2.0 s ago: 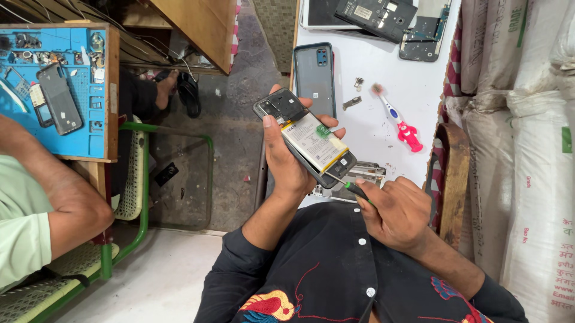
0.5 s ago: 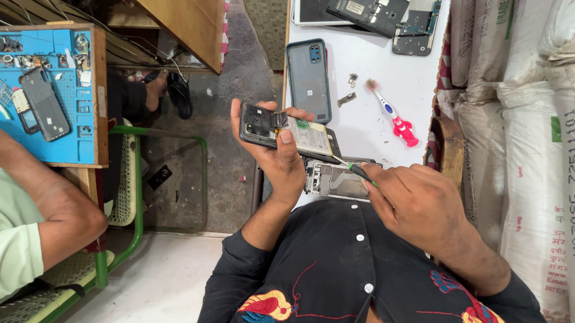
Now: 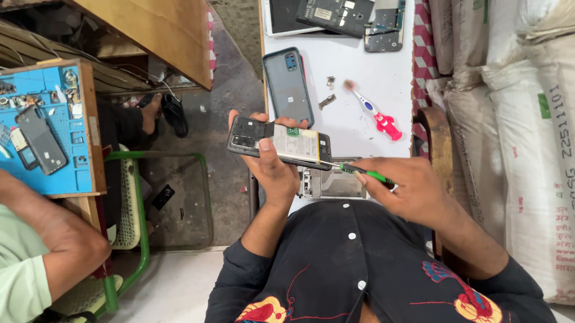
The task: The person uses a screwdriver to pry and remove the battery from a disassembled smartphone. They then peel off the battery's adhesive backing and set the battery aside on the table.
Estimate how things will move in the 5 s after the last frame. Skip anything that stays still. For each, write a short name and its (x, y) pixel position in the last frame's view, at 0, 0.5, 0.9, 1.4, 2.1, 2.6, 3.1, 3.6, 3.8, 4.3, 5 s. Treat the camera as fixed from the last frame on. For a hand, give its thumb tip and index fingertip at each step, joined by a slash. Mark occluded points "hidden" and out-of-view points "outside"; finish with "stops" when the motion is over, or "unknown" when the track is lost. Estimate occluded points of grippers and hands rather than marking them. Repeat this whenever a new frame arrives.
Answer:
opened black smartphone with exposed battery: (280, 144) (327, 101) (314, 81) (317, 78) (338, 48) (342, 38) (353, 31) (339, 22) (335, 20) (334, 29) (313, 25)
green and black screwdriver: (361, 173) (414, 135) (396, 118) (400, 103) (445, 85) (460, 79) (475, 78) (466, 72) (460, 70) (490, 66) (454, 80)
left hand: (265, 138)/(236, 109) (318, 86)/(286, 57) (310, 72)/(258, 47) (310, 56)/(270, 41) (337, 32)/(266, 7) (364, 48)/outside (383, 56)/outside (332, 18)/outside (327, 12)/outside (326, 5)/outside (311, 17)/outside
right hand: (361, 176)/(357, 162) (416, 140)/(410, 125) (395, 128)/(399, 107) (416, 108)/(413, 94) (477, 93)/(467, 73) (482, 93)/(474, 69) (480, 97)/(470, 68) (499, 89)/(468, 52) (525, 79)/(465, 49) (522, 85)/(462, 56) (448, 93)/(448, 70)

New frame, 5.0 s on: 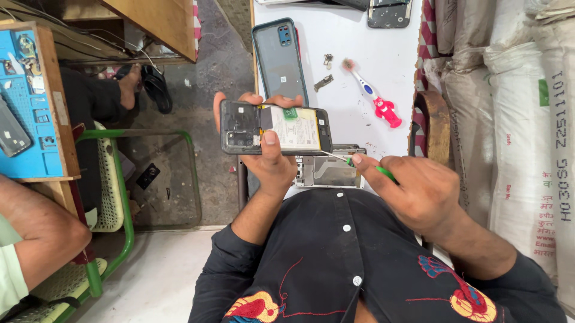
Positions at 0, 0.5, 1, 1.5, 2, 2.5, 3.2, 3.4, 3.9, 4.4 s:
opened black smartphone with exposed battery: (276, 128) (283, 133) (293, 133) (279, 113) (299, 91) (289, 90) (292, 83) (290, 82) (280, 86) (288, 83)
green and black screwdriver: (367, 167) (363, 160) (348, 154) (345, 148) (349, 122) (353, 130) (320, 121) (317, 120) (316, 117) (327, 108)
left hand: (273, 133)/(221, 94) (288, 141)/(231, 100) (317, 144)/(253, 105) (300, 124)/(239, 93) (327, 100)/(272, 64) (265, 75)/(281, 53) (272, 80)/(283, 49) (275, 84)/(281, 49) (276, 92)/(265, 58) (284, 88)/(266, 57)
right hand: (364, 172)/(362, 162) (388, 171)/(359, 154) (368, 164)/(347, 144) (346, 156)/(343, 137) (352, 133)/(344, 128) (347, 137)/(343, 116) (338, 133)/(323, 123) (337, 131)/(323, 121) (329, 130)/(319, 115) (337, 121)/(330, 104)

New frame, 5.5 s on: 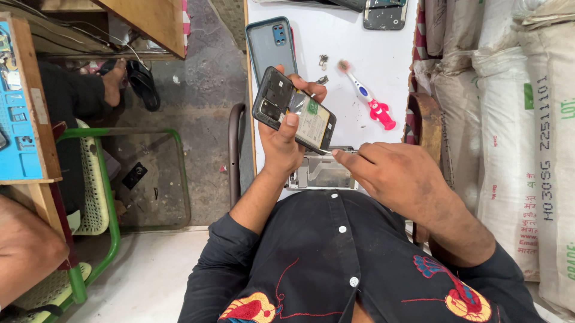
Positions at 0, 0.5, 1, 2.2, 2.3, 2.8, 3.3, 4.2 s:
opened black smartphone with exposed battery: (295, 109) (295, 116) (292, 113) (284, 107) (295, 113) (302, 117) (305, 126) (323, 135)
green and black screwdriver: (329, 152) (322, 161) (321, 160) (344, 147) (350, 146) (374, 168) (346, 152) (348, 156)
left hand: (294, 115)/(282, 66) (295, 121)/(295, 79) (254, 122)/(298, 79) (276, 107)/(258, 78) (293, 113)/(275, 82) (276, 125)/(283, 82) (294, 152)/(288, 90) (327, 168)/(326, 110)
right hand: (354, 170)/(337, 155) (338, 175)/(327, 161) (334, 176)/(325, 159) (345, 154)/(341, 133) (349, 150)/(345, 130) (364, 166)/(361, 148) (361, 171)/(352, 155) (376, 175)/(360, 160)

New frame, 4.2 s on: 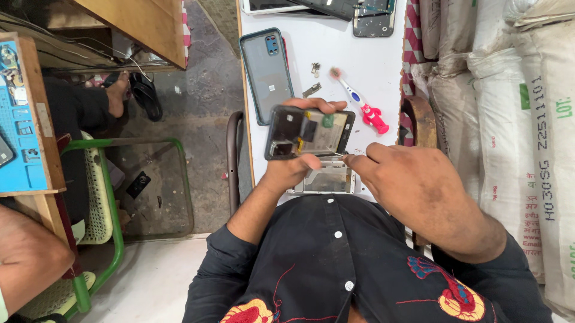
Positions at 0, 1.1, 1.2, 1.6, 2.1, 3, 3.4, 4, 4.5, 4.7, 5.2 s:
opened black smartphone with exposed battery: (310, 132) (293, 130) (290, 130) (298, 129) (292, 126) (292, 124) (306, 131) (296, 131) (291, 127) (294, 129) (302, 133)
green and black screwdriver: (340, 155) (338, 153) (338, 153) (351, 158) (335, 147) (361, 164) (356, 165) (364, 155) (377, 147) (370, 158) (368, 188)
left hand: (314, 168)/(313, 106) (296, 155)/(286, 98) (294, 152)/(283, 95) (307, 147)/(297, 96) (305, 130)/(290, 95) (324, 138)/(286, 95) (338, 152)/(294, 90) (321, 142)/(285, 90) (308, 133)/(284, 92) (313, 138)/(288, 95) (318, 142)/(295, 97)
right hand: (370, 176)/(352, 160) (353, 171)/(344, 158) (351, 169)/(343, 158) (365, 174)/(345, 162) (349, 162)/(341, 151) (347, 163)/(346, 150) (345, 163)/(344, 150) (362, 165)/(356, 146) (396, 190)/(367, 134) (382, 157)/(363, 150) (358, 184)/(358, 177)

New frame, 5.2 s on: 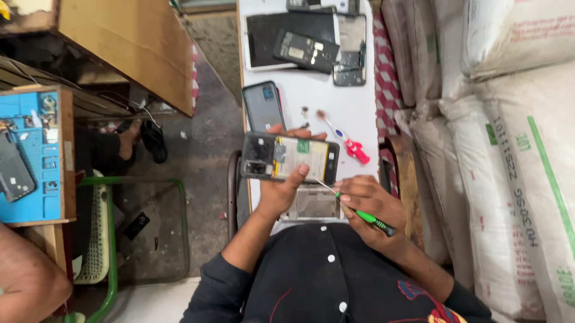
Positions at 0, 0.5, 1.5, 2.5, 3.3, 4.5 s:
opened black smartphone with exposed battery: (290, 159) (290, 164) (297, 163) (298, 157) (296, 164) (296, 174)
green and black screwdriver: (358, 210) (371, 219) (368, 210) (369, 213) (372, 211) (379, 200)
left hand: (306, 166)/(283, 126) (304, 168)/(283, 130) (317, 165)/(306, 139) (320, 159)/(290, 131) (326, 180)/(283, 133) (329, 190)/(294, 145)
right hand: (348, 207)/(346, 198) (357, 213)/(355, 205) (358, 211)/(346, 199) (357, 199)/(356, 191) (360, 204)/(357, 194) (364, 193)/(358, 189)

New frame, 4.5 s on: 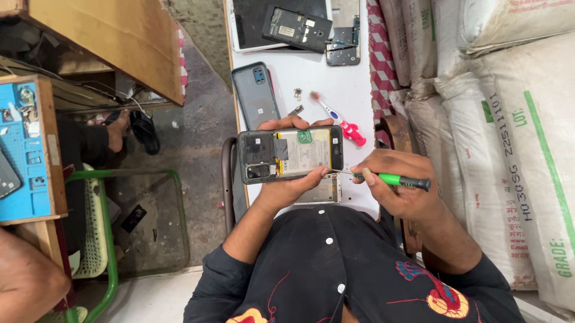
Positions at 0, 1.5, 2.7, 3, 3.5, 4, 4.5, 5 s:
opened black smartphone with exposed battery: (290, 153) (285, 146) (283, 148) (294, 151) (284, 144) (283, 141) stops
green and black screwdriver: (383, 179) (366, 197) (375, 194) (376, 184) (366, 189) (357, 189) (360, 171) (353, 169)
left hand: (327, 170)/(285, 120) (324, 165)/(275, 116) (324, 167)/(277, 120) (328, 166)/(296, 124) (314, 149)/(279, 117) (312, 147)/(275, 113) (313, 149)/(276, 117) (307, 144)/(271, 115)
right hand: (366, 172)/(359, 168) (354, 189)/(351, 177) (353, 182)/(350, 176) (362, 187)/(352, 176) (346, 182)/(340, 173) (341, 180)/(337, 173) (351, 173)/(336, 157) (380, 183)/(331, 148)

